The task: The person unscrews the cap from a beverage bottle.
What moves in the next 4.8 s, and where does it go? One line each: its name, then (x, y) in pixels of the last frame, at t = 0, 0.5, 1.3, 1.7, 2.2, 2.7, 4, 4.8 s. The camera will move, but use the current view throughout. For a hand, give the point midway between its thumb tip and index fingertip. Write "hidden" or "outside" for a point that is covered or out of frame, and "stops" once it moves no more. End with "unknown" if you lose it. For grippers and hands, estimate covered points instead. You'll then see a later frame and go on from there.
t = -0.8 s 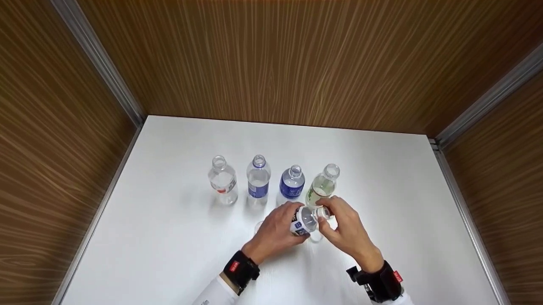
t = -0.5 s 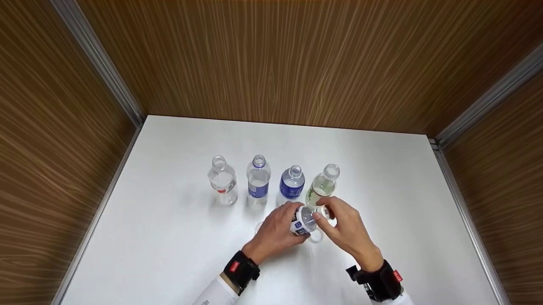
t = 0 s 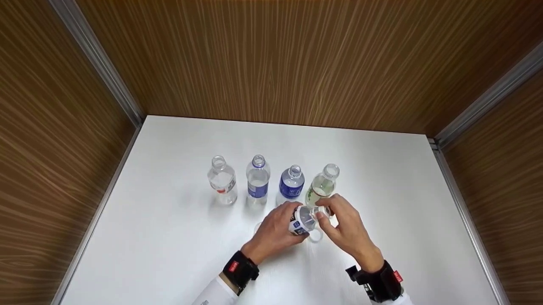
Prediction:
clear bottle with white and dark label: (296, 221) (294, 220) (293, 219) (293, 219) (294, 219) (297, 217) (320, 214) (362, 192)
white bottle cap: (324, 212) (333, 209) (346, 212) (344, 216) stops
left hand: (309, 218) (307, 217) (307, 215) (306, 214) (307, 215) (311, 212) (308, 213) (287, 212)
right hand: (323, 207) (336, 204) (350, 208) (348, 212) (348, 211) (328, 210) (333, 208) (377, 186)

